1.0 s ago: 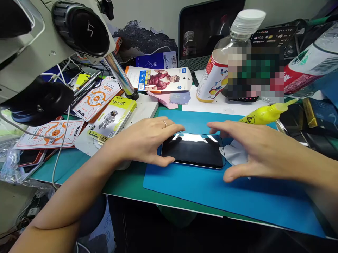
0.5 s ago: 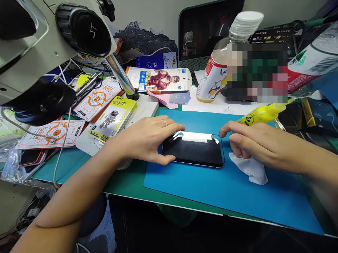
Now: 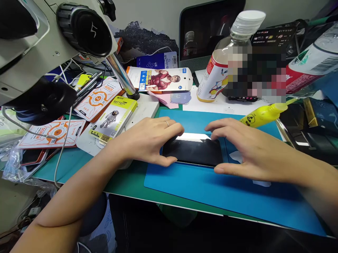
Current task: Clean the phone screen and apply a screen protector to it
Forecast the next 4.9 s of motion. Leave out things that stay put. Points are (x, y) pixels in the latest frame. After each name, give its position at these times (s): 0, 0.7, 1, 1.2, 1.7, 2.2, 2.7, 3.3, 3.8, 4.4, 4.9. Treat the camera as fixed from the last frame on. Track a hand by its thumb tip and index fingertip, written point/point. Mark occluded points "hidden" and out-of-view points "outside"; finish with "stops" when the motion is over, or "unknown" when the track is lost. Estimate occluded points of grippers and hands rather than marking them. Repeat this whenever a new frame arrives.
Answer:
left hand: (175, 155)/(177, 137) (174, 157)/(172, 139) (168, 168)/(182, 130) (167, 164)/(180, 131) (160, 153)/(176, 132) (160, 153)/(177, 134) (167, 161)/(177, 137) (166, 162)/(176, 134) (163, 138)/(167, 134) (167, 142)/(168, 136) (167, 142)/(168, 136)
right hand: (213, 166)/(211, 141) (212, 164)/(211, 148) (215, 165)/(210, 150) (216, 163)/(209, 146) (212, 162)/(208, 145) (208, 165)/(204, 147) (209, 168)/(204, 149) (210, 165)/(202, 145) (210, 164)/(197, 144) (210, 164)/(194, 141) (209, 165)/(194, 141)

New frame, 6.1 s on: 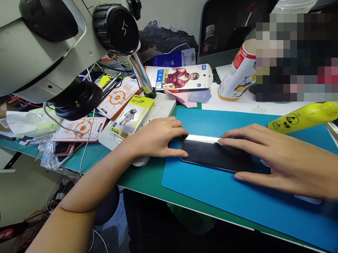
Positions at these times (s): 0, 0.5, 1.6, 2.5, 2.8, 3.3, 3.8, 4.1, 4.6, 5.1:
left hand: (188, 155)/(186, 138) (189, 156)/(186, 138) (188, 155)/(186, 138) (185, 132)/(189, 127) (191, 162)/(194, 149) (192, 167)/(189, 152) (190, 163)/(189, 152) (190, 160)/(189, 152) stops

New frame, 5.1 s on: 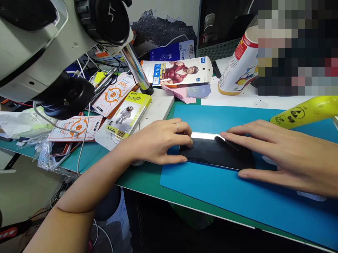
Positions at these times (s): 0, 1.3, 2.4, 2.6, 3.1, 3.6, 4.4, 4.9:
left hand: (187, 157)/(189, 149) (188, 158)/(189, 149) (188, 158)/(190, 149) (188, 157)/(189, 149) (188, 158)/(189, 149) (188, 158)/(190, 147) (188, 158)/(190, 146) (192, 164)/(193, 139)
right hand: (241, 168)/(217, 135) (243, 171)/(219, 137) (249, 168)/(229, 137) (249, 168)/(228, 137) (249, 168)/(230, 137) (242, 181)/(216, 148) stops

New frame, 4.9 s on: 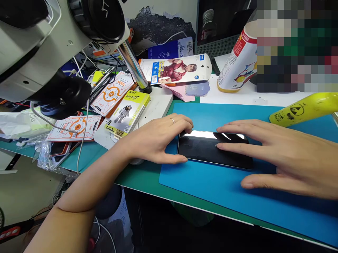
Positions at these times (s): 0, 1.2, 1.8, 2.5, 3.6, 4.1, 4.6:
clear glass screen protector with black border: (215, 149) (215, 149) (215, 148) (215, 148) (218, 146) (235, 138) (242, 141)
left hand: (191, 162)/(192, 138) (186, 160)/(186, 132) (186, 157)/(187, 131) (187, 156)/(188, 132) (188, 157)/(192, 127) (191, 145)/(222, 117) (195, 148)/(214, 116)
right hand: (242, 176)/(216, 147) (245, 165)/(231, 136) (244, 163)/(232, 135) (243, 163)/(231, 135) (246, 163)/(234, 128) (263, 138)/(235, 129) unknown

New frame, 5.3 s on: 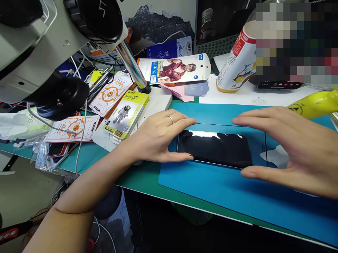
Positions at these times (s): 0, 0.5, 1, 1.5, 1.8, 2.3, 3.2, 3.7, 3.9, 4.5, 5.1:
clear glass screen protector with black border: (222, 145) (222, 148) (218, 148) (216, 148) stops
left hand: (196, 157)/(198, 125) (192, 169)/(197, 128) (185, 165)/(188, 127) (184, 161)/(186, 132) (185, 159)/(186, 132) stops
right hand: (243, 165)/(232, 122) (241, 164)/(226, 135) (238, 164)/(221, 138) (235, 165)/(219, 139) (234, 163)/(217, 139) (234, 163)/(216, 141) (234, 164)/(217, 140) (235, 168)/(218, 134) (240, 171)/(225, 132) (240, 168)/(228, 135) (240, 167)/(228, 135)

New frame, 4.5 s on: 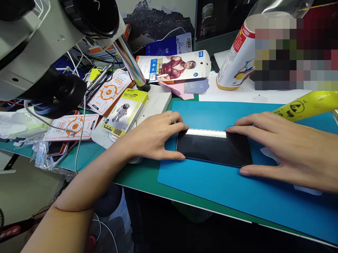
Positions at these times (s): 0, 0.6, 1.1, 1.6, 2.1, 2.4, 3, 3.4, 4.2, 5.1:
clear glass screen protector with black border: (214, 148) (214, 148) (214, 148) (214, 147) (215, 148) (215, 147) (215, 147) (215, 147) (215, 145) (210, 156)
black smartphone: (214, 148) (214, 148) (214, 148) (214, 148) (214, 148) (214, 148) (214, 148) (214, 148) (215, 146) (210, 157)
left hand: (186, 157)/(186, 131) (186, 159)/(187, 131) (186, 158)/(188, 130) (185, 159)/(188, 129) (184, 158)/(187, 129) (183, 157)/(187, 129) (185, 158)/(188, 131) (186, 158)/(188, 131) (189, 163)/(184, 131) (187, 181)/(179, 162)
right hand: (240, 166)/(228, 133) (240, 166)/(228, 134) (242, 167)/(228, 135) (243, 167)/(229, 134) (244, 167)/(231, 136) (244, 166)/(229, 135) (242, 165)/(228, 133) (242, 165)/(229, 134) (244, 162)/(226, 126) (242, 142)/(225, 114)

